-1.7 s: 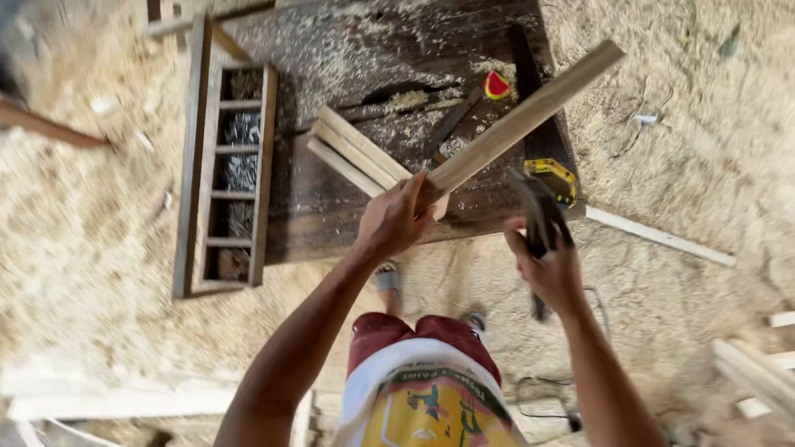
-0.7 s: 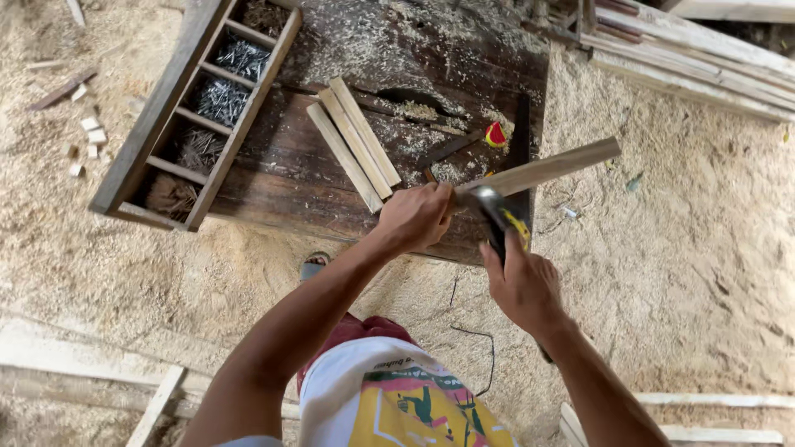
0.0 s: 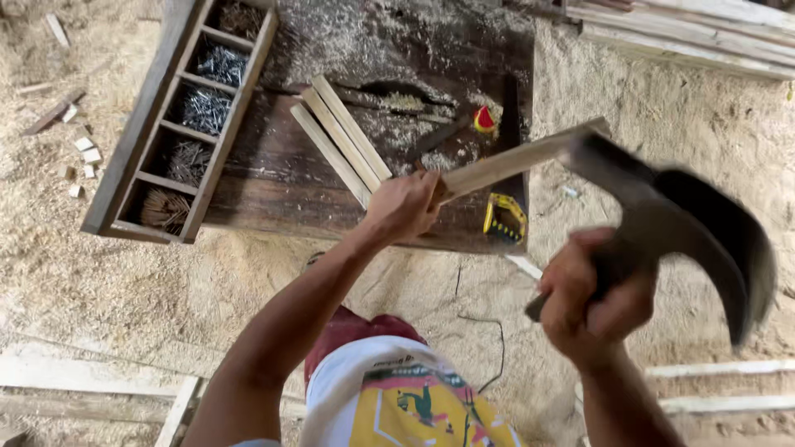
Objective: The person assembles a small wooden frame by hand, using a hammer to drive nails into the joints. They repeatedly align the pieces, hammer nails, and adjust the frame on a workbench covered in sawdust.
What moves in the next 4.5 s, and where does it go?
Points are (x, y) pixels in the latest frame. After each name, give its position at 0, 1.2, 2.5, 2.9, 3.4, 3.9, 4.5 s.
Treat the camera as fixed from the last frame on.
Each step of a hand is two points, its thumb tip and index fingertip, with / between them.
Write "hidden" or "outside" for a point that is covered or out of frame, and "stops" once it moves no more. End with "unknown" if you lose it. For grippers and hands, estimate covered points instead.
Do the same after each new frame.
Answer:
claw hammer with black handle: (640, 236) (536, 268) (464, 233) stops
long wooden plank with attached leg: (515, 160) (522, 161) (367, 139) (353, 138) (338, 109) (363, 132) (376, 152)
short wooden stick: (354, 129) (354, 129) (385, 129) (463, 138) (480, 144) (479, 168) (464, 170)
left hand: (436, 203)/(431, 195) (419, 201)/(421, 187) (254, 189)/(256, 157) (238, 186)/(244, 154) (242, 176)/(234, 138) (254, 178)/(252, 137) (264, 182)/(269, 145)
right hand: (550, 249)/(548, 237) (515, 263)/(517, 258) (400, 192)/(412, 188) (467, 177)/(479, 174) (481, 122)/(495, 131) (461, 163)/(456, 150) (456, 170)/(453, 155)

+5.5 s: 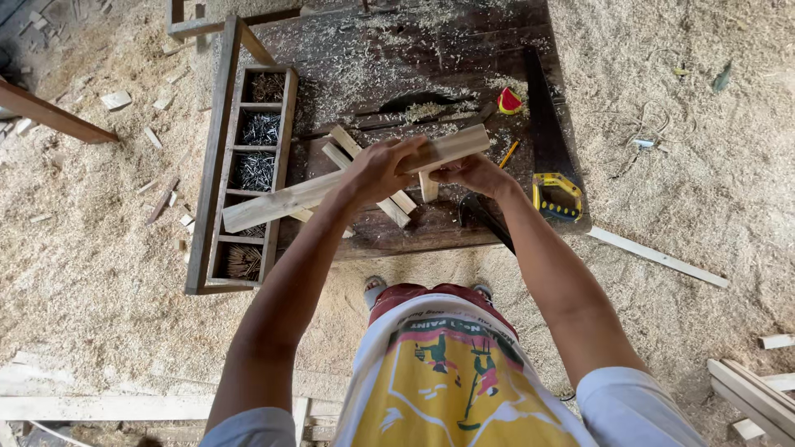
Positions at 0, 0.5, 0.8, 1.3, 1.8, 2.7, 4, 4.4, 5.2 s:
long wooden plank with attached leg: (356, 179) (355, 178) (358, 180) (358, 183) (356, 177) (391, 205) (359, 199) (356, 196) (372, 186)
left hand: (414, 176)/(422, 138) (417, 175)/(413, 153) (420, 174)/(417, 146) (419, 175)/(418, 144) (422, 177)/(418, 151) (340, 299)/(339, 300) (319, 287)/(326, 282) (400, 182)/(402, 175) (426, 164)/(428, 163)
right hand: (434, 180)/(429, 160) (434, 179)/(431, 161) (434, 180)/(429, 161) (436, 182)/(430, 165) (457, 117)/(471, 134) (437, 141)/(461, 166) (426, 137)/(450, 160) (420, 139)/(447, 162) (504, 257)/(523, 246)

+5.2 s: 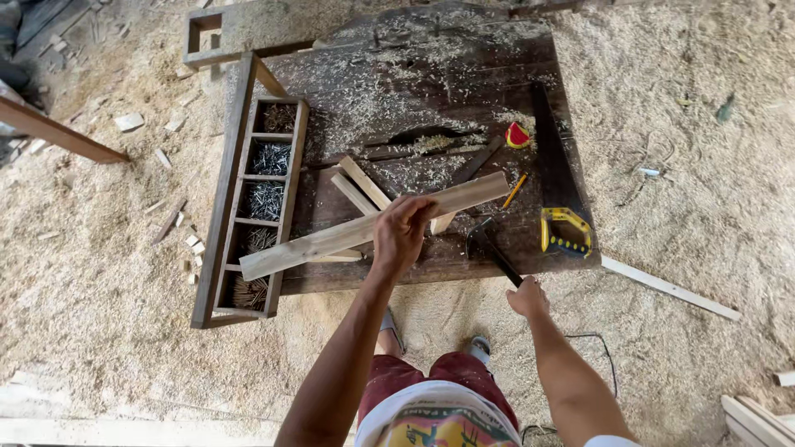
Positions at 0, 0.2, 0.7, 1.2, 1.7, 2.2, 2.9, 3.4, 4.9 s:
claw hammer with black handle: (498, 258) (499, 261) (547, 278) (497, 246) (490, 223) (482, 203) (480, 217) (464, 222) (510, 195)
long wooden plank with attached leg: (375, 226) (375, 223) (371, 228) (363, 226) (365, 221) (366, 210) (363, 214) (367, 210) (365, 217)
left hand: (431, 205)/(433, 204) (432, 205)/(434, 204) (440, 208)/(438, 206) (442, 210)/(439, 208) (435, 202)/(437, 200) (429, 206)/(432, 180) (437, 204)/(438, 195) (444, 205)/(442, 198) (442, 210)/(444, 200)
right hand: (506, 288)/(526, 278) (499, 285)/(508, 292) (521, 297)/(531, 274) (471, 274)/(480, 246) (481, 240)/(497, 234) (477, 222)/(491, 223) (470, 233)/(485, 222) (450, 243)/(467, 233) (490, 240)/(505, 236)

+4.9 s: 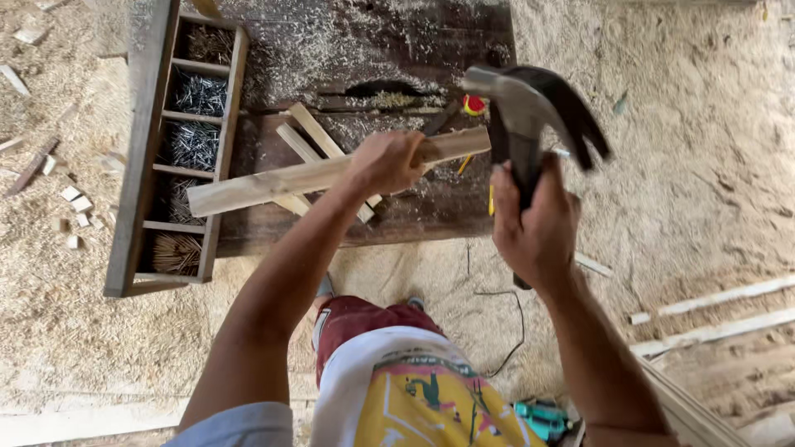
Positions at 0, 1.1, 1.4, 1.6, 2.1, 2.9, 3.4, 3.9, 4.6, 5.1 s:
claw hammer with black handle: (525, 155) (475, 162) (471, 159) (468, 166) (460, 151) (540, 166) (522, 201) (502, 179) (527, 208) (451, 226)
long wooden plank with attached leg: (340, 171) (404, 194) (401, 193) (384, 203) (376, 177) (350, 165) (349, 167) (339, 161) (353, 158) (353, 158)
short wooden stick: hidden (399, 178) (396, 176) (397, 180) (405, 178) (420, 173) (418, 176) (419, 173) (422, 178) (424, 169)
left hand: (424, 171)/(425, 161) (236, 161)/(234, 163) (241, 164)/(234, 161) (235, 162)/(232, 164) (257, 206)/(253, 199) (424, 142)/(426, 140) (424, 147)/(423, 146) (427, 148)/(424, 149) (422, 165)/(420, 135) (422, 162)/(420, 131)
right hand: (500, 197)/(508, 196) (454, 171)/(472, 179) (450, 168)/(467, 178) (449, 170)/(466, 180) (438, 160)/(455, 168) (510, 171)/(502, 173) (491, 206)/(496, 211) (477, 192)/(482, 189) (504, 207)/(495, 211) (437, 229)/(440, 209)

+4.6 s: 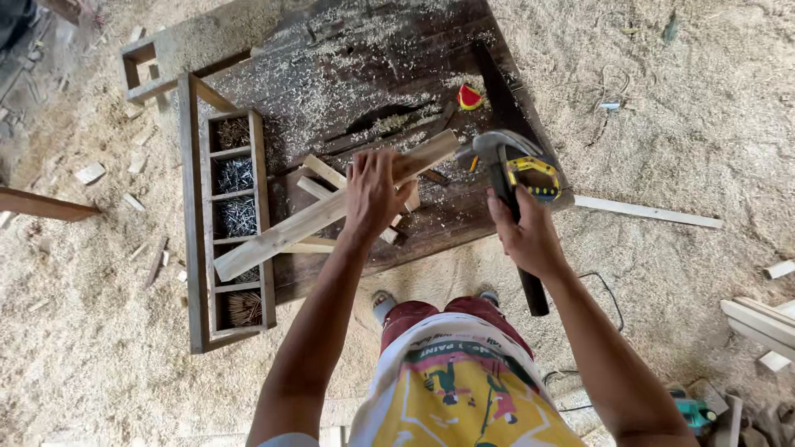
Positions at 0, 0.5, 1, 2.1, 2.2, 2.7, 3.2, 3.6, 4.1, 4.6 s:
claw hammer with black handle: (507, 201) (484, 224) (496, 217) (496, 217) (496, 217) (496, 217) (496, 217) (496, 217) (495, 214) (496, 238)
short wooden stick: (411, 197) (411, 188) (407, 202) (406, 192) (408, 190) (405, 203) (400, 204) (393, 233) (412, 187) hidden
left hand: (409, 185)/(391, 160) (408, 182)/(393, 155) (407, 180)/(389, 153) (408, 195)/(385, 153) (407, 189)/(385, 154) (407, 182)/(387, 157) (403, 189)/(388, 159) (404, 187)/(385, 156) (413, 197)/(393, 151) (419, 189)/(392, 179)
right hand: (492, 204)/(492, 208) (476, 229)/(473, 208) (396, 196)/(387, 177) (436, 215)/(440, 194) (421, 212)/(423, 180) (397, 193)/(394, 185) (406, 191)/(398, 174) (388, 193)/(401, 184) (453, 212)/(463, 205) (483, 225)/(488, 228)

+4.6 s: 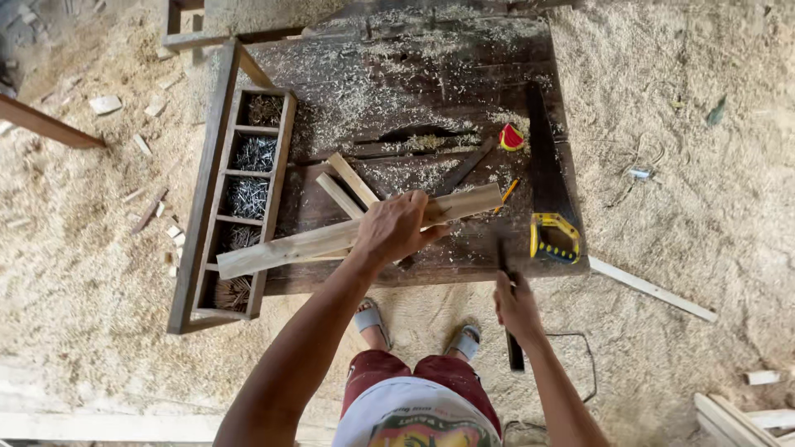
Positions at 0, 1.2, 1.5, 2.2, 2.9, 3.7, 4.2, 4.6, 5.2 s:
claw hammer with black handle: (508, 298) (505, 276) (651, 276) (475, 288) (521, 273) (493, 262) (516, 286) (526, 270) (526, 270)
long wooden plank with attached leg: (360, 231) (361, 236) (358, 227) (356, 235) (352, 232) (347, 203) (365, 209) (372, 209) (375, 206)
short wooden stick: hidden hidden hidden hidden hidden (415, 217) (427, 222) (428, 216) (432, 211)
short wooden stick: (361, 190) (361, 190) (361, 190) (361, 190) (361, 190) (361, 190) (361, 190) (378, 202) (373, 208)
left hand: (446, 232)/(421, 213) (443, 233)/(415, 219) (444, 229)/(417, 215) (442, 233)/(419, 219) (440, 233)/(416, 218) (422, 226)/(410, 196) (346, 238)/(321, 216) (347, 240)/(325, 226) (351, 240)/(329, 223)
right hand: (497, 280)/(501, 283) (507, 260)/(480, 269) (585, 328)/(570, 291) (472, 286)/(474, 296) (524, 292)/(503, 291) (496, 266)/(511, 270) (510, 275)/(519, 258) (408, 249)/(424, 237) (411, 249)/(426, 237)

